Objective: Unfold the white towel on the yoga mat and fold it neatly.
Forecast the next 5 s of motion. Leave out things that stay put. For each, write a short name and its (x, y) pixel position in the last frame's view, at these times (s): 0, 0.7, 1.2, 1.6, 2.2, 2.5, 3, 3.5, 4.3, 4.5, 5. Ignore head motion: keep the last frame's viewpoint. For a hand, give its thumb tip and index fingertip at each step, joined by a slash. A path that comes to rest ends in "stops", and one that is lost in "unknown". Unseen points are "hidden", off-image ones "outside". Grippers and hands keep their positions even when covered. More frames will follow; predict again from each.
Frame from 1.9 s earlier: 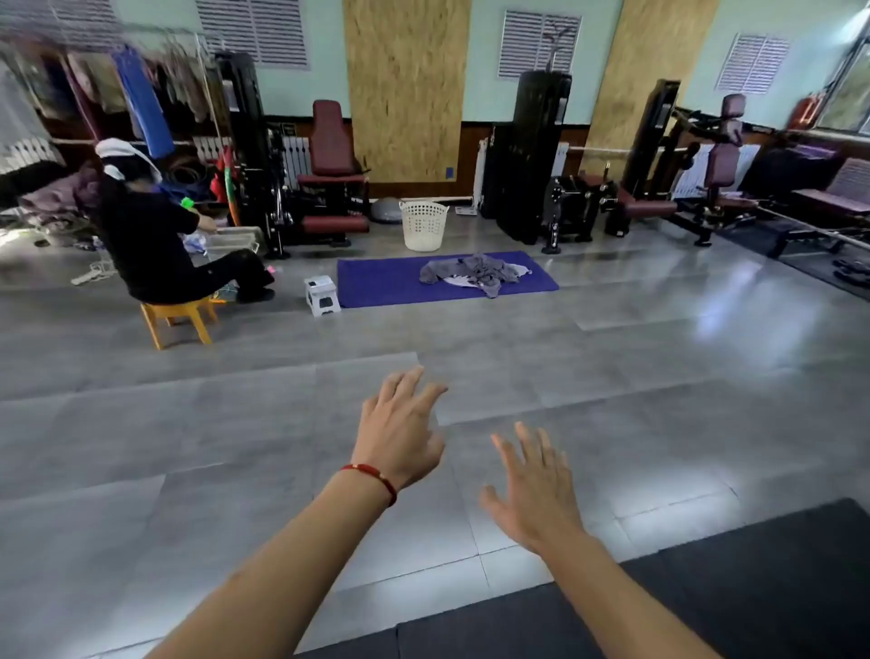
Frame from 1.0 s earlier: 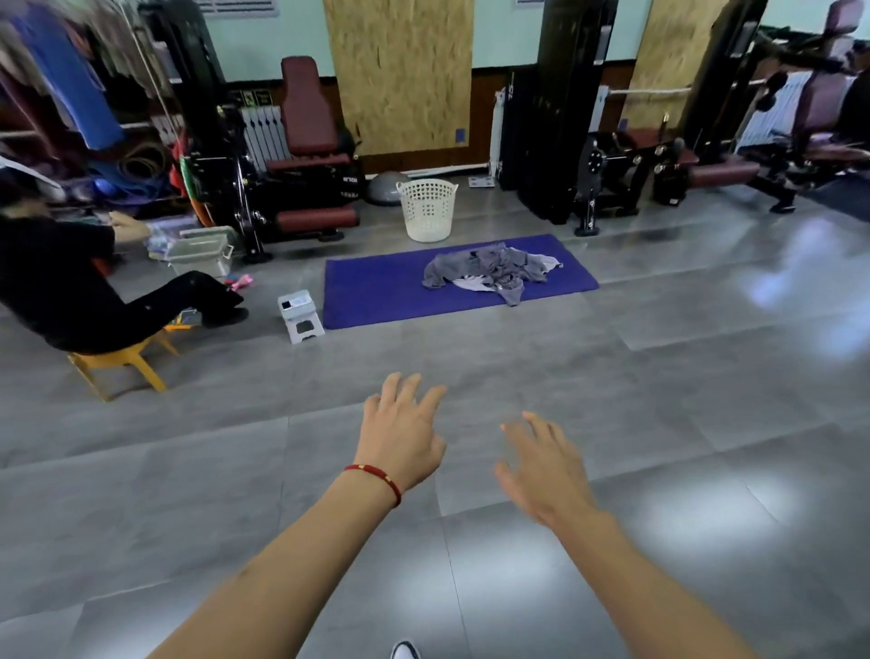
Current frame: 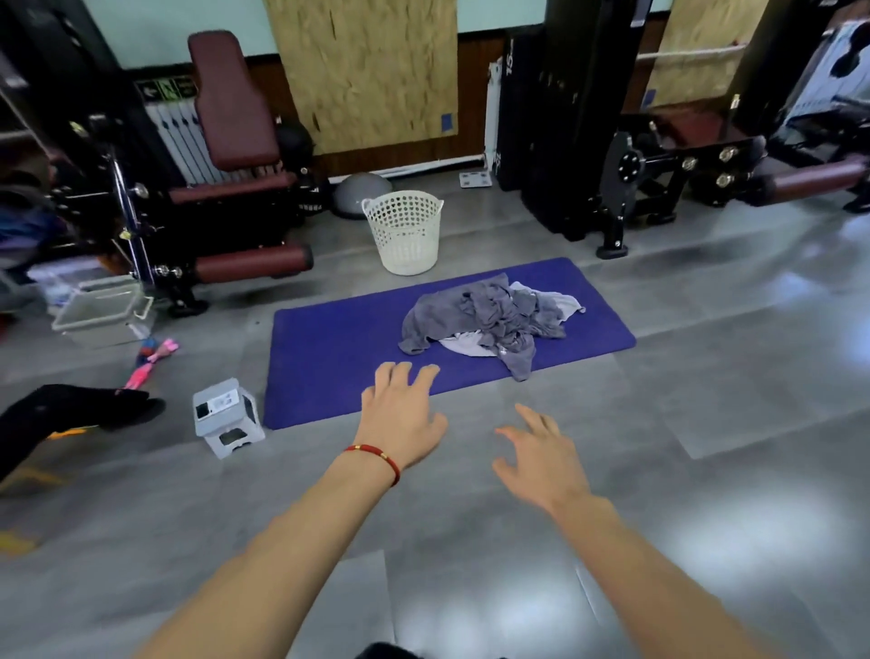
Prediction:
bunch of gray towels: (484, 319) (484, 319) (484, 319) (484, 319) (484, 319) (478, 317) (476, 320) (432, 311) (340, 332) (376, 317) (376, 317)
left hand: (437, 413)/(431, 363) (447, 245)/(446, 229) (464, 220)/(455, 211) (436, 220)/(428, 215) (445, 277)/(440, 268) (449, 310)/(446, 294) (463, 298)/(456, 294) (425, 299)/(416, 285) (358, 337)/(347, 321) (373, 325)/(368, 310) (442, 314)/(449, 299)
right hand: (495, 458)/(495, 427) (494, 275)/(500, 271) (511, 243)/(516, 233) (498, 232)/(501, 229) (497, 284)/(503, 284) (505, 293)/(517, 287) (499, 300)/(505, 302) (433, 292)/(434, 296) (395, 328)/(390, 324) (403, 322)/(394, 315) (485, 319)/(480, 303)

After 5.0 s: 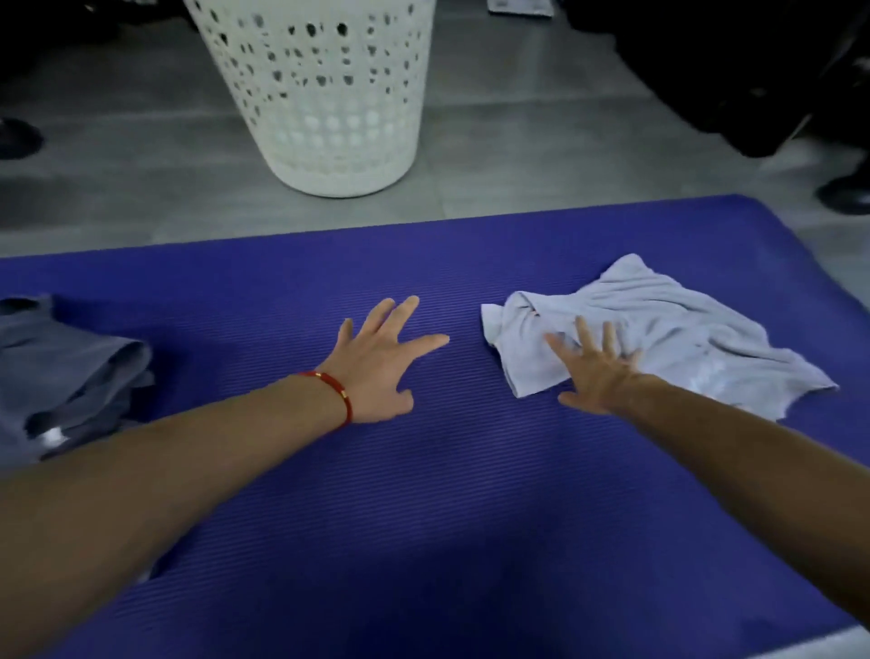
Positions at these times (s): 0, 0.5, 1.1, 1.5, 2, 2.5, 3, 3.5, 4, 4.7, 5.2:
white towel: (652, 340) (638, 348) (463, 431) (431, 413) (421, 423) (378, 416) (439, 429) (465, 430) (423, 446) (460, 440) (457, 457)
left hand: (410, 392)/(444, 330) (440, 414)/(451, 340) (350, 408)/(341, 409) (286, 358)/(293, 356) (318, 347)/(309, 360) (230, 339)/(228, 356) (252, 494)/(239, 489) (437, 413)/(453, 364) (301, 406)/(287, 391) (386, 445)/(381, 424) (409, 474)/(455, 454)
right hand: (557, 395)/(548, 331) (590, 376)/(586, 372) (527, 521)/(508, 440) (556, 361)/(547, 359) (500, 373)/(503, 346) (553, 387)/(525, 377) (567, 461)/(561, 434) (532, 520)/(492, 506) (559, 497)/(554, 423) (615, 418)/(640, 442) (629, 489)/(625, 474)

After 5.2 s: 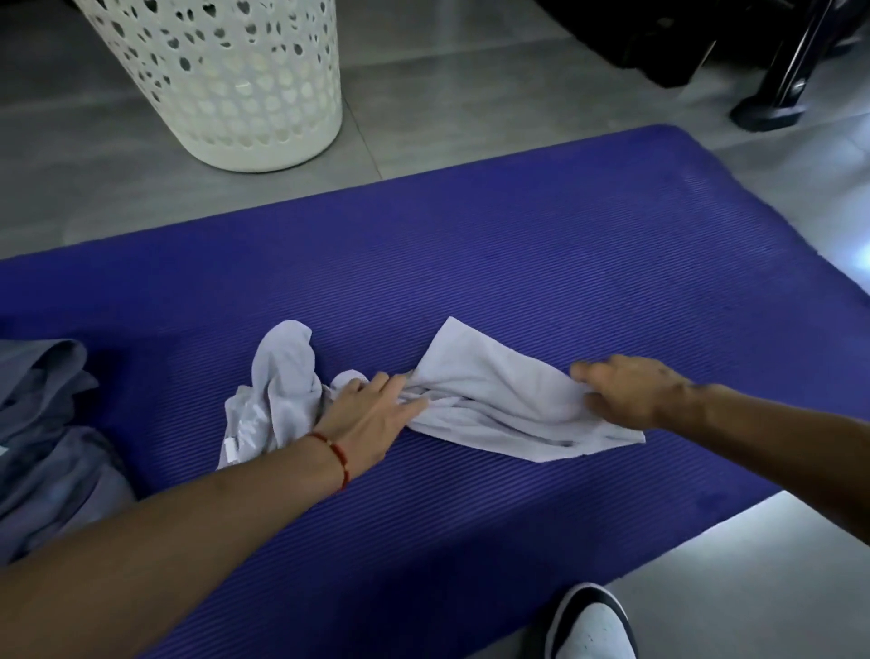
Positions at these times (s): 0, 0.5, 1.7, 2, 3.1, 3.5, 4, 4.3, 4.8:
white towel: (421, 401) (398, 432) (403, 294) (410, 288) (435, 297) (405, 285) (531, 303) (562, 335) (615, 325)
left hand: (381, 431)/(422, 404) (381, 476)/(392, 463) (273, 482)/(311, 484) (408, 350)/(428, 336) (484, 222)/(473, 217) (403, 176)/(390, 179) (488, 80)/(489, 79) (546, 165)/(553, 166) (621, 177)/(620, 180)
right hand: (587, 401)/(582, 390) (453, 371)/(462, 320) (625, 353)/(604, 344) (594, 351)/(623, 361) (580, 369)/(594, 355) (631, 297)/(623, 294) (800, 255)/(763, 269) (788, 352)/(765, 346) (821, 366)/(806, 379)

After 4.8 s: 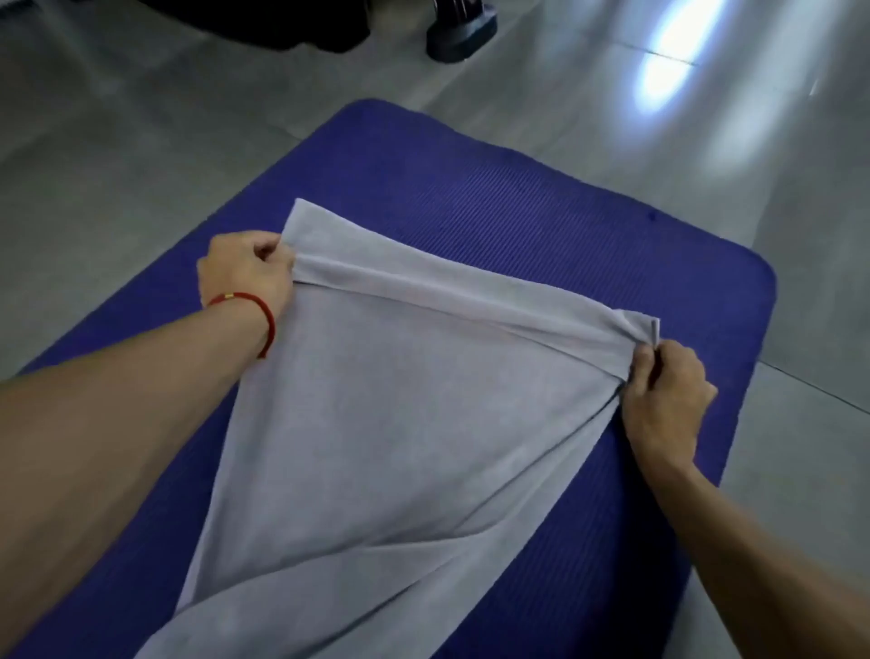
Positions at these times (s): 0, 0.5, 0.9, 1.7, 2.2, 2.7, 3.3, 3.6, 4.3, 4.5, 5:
white towel: (394, 455) (396, 365) (391, 368) (261, 553) (259, 643) outside outside outside outside outside outside
left hand: (284, 246)/(292, 245) (408, 233)/(383, 220) (328, 438)/(295, 392) outside outside outside outside outside outside outside outside
right hand: (652, 350)/(646, 374) (622, 334)/(655, 327) (614, 336)/(641, 320) outside outside outside outside outside outside outside outside

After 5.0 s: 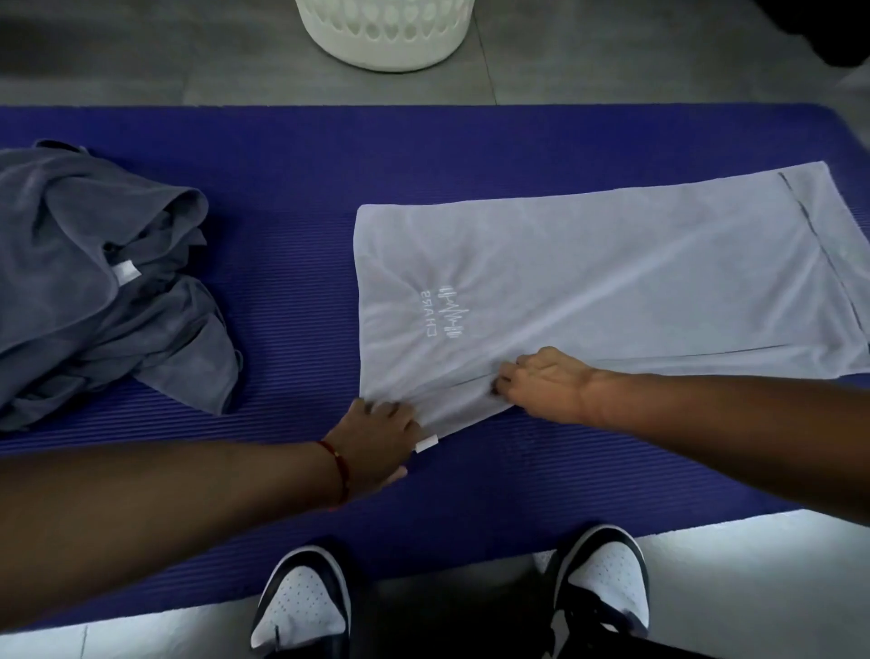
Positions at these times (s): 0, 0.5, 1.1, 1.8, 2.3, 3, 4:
white towel: (605, 292) (603, 306) (543, 319) (588, 317) (609, 317) (590, 317) (590, 317)
left hand: (384, 483)/(391, 443) (415, 440)/(398, 434) (581, 304)/(593, 275) (714, 284)/(722, 254) (722, 284)/(730, 251) (722, 283)/(733, 249) (386, 285)/(412, 242)
right hand: (527, 386)/(508, 386) (572, 436)/(571, 437) (782, 382)/(771, 394) (859, 375)/(859, 393) outside (745, 278)/(781, 270) (491, 375)/(451, 345)

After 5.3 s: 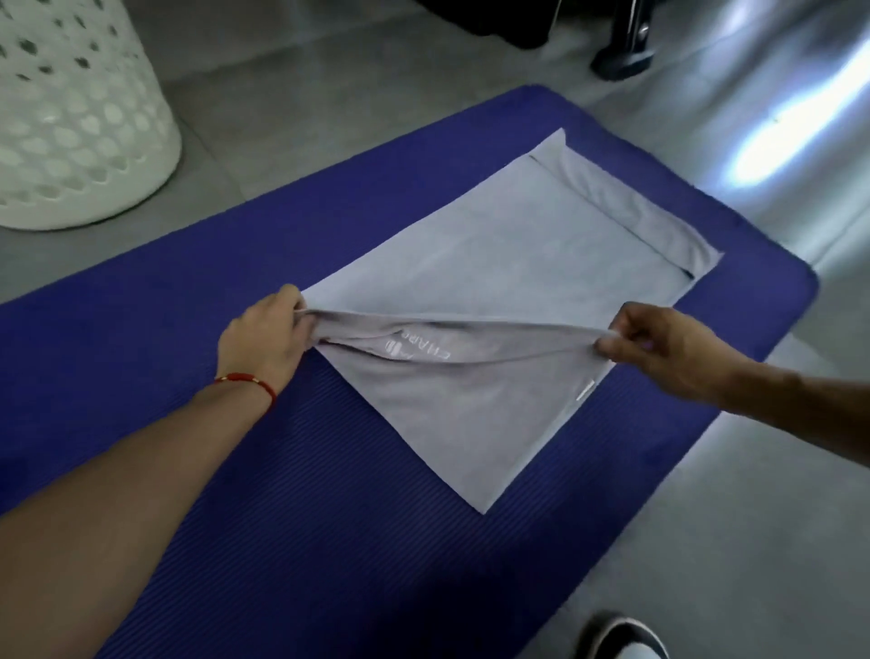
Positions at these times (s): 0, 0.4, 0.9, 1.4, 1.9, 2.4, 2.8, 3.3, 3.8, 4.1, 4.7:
white towel: (496, 312) (502, 325) (477, 318) (478, 343) (478, 351) (494, 332) (507, 233) (471, 142) (480, 150) (491, 108) (468, 294)
left hand: (307, 312)/(296, 317) (474, 173)/(481, 175) (548, 118)/(548, 123) (560, 137)/(554, 140) (569, 132)/(564, 131) (577, 89)/(570, 76) outside outside outside outside (409, 345)/(409, 337)
right hand: (596, 346)/(614, 353) (708, 276)/(702, 289) (737, 248)/(727, 261) (727, 259)/(727, 265) (722, 255)/(724, 263) (715, 253)/(713, 263) outside outside outside outside (661, 320)/(653, 307)

